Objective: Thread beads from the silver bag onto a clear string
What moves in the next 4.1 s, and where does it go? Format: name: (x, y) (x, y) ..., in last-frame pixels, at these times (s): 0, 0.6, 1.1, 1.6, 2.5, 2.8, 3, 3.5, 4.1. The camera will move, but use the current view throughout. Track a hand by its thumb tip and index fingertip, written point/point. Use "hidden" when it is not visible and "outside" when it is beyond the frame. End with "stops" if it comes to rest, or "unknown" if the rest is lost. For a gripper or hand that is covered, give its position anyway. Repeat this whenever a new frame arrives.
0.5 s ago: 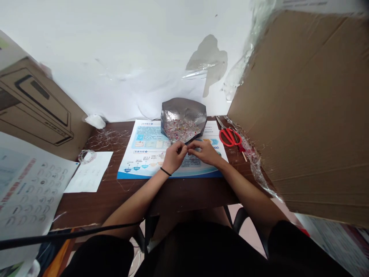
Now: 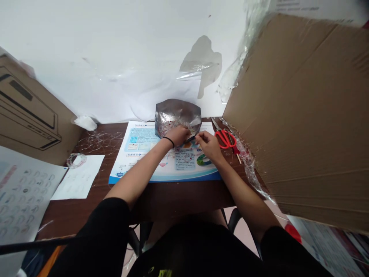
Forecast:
clear string with beads: (195, 142) (187, 149) (184, 151) (183, 152) (183, 152) (184, 152) (184, 152) (183, 152) (178, 151)
left hand: (187, 136)/(188, 138) (182, 150)/(182, 149) (182, 151)/(182, 149) (182, 151)/(183, 152) (183, 151)/(185, 153) (184, 150)/(186, 152) (184, 150)/(185, 154) (182, 149)/(180, 155) (169, 144)/(171, 150)
right hand: (196, 136)/(197, 139) (190, 144)/(188, 146) (186, 149)/(185, 151) (186, 149)/(185, 151) (184, 151)/(183, 151) (184, 151)/(183, 150) (185, 150)/(184, 151) stops

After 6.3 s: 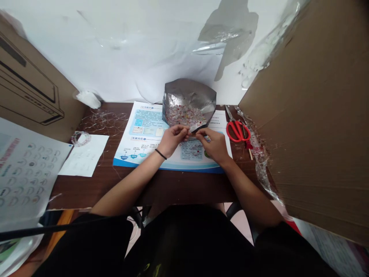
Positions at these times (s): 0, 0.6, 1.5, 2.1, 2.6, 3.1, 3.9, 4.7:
clear string with beads: (195, 138) (192, 139) (191, 141) (191, 141) (191, 140) (190, 140) (183, 141) (196, 137)
left hand: (189, 129)/(188, 131) (189, 137)/(190, 136) (190, 136)/(190, 138) (191, 137)/(190, 139) (191, 138)/(190, 139) (191, 137)/(190, 140) (173, 126)/(175, 131) (196, 129)/(195, 132)
right hand: (197, 135)/(196, 136) (196, 137)/(195, 140) (192, 139)/(193, 142) (192, 138)/(193, 142) (191, 138)/(193, 141) (191, 138)/(190, 138) (192, 142)/(190, 144) (197, 134)/(197, 134)

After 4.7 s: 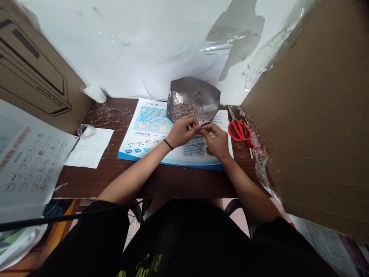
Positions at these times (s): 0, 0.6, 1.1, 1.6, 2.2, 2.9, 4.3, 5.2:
clear string with beads: (199, 133) (207, 129) (198, 135) (196, 137) (196, 137) (195, 137) (187, 135) (207, 131)
left hand: (200, 125)/(198, 129) (200, 118)/(200, 121) (194, 134)/(193, 132) (194, 134)/(193, 133) (195, 134)/(193, 134) (195, 135)/(193, 136) (178, 122)/(175, 125) (201, 123)/(202, 124)
right hand: (201, 130)/(200, 130) (209, 125)/(207, 124) (202, 132)/(199, 132) (198, 134)/(197, 135) (198, 135)/(196, 136) (196, 136)/(194, 135) (199, 142)/(197, 142) (209, 128)/(208, 130)

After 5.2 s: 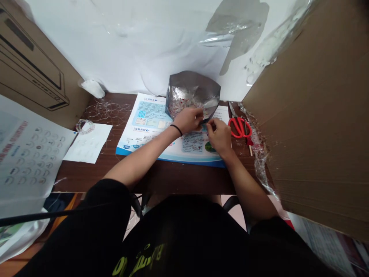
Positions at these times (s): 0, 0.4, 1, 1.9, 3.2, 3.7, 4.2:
clear string with beads: (206, 128) (206, 128) (197, 132) (194, 134) (194, 134) (193, 135) (184, 132)
left hand: (200, 119)/(201, 120) (200, 115)/(200, 117) (191, 131)/(192, 128) (194, 131)/(194, 132) (195, 131)/(194, 133) (194, 131)/(192, 134) (179, 118)/(177, 123)
right hand: (207, 125)/(206, 127) (208, 124)/(206, 125) (200, 128)/(199, 130) unknown

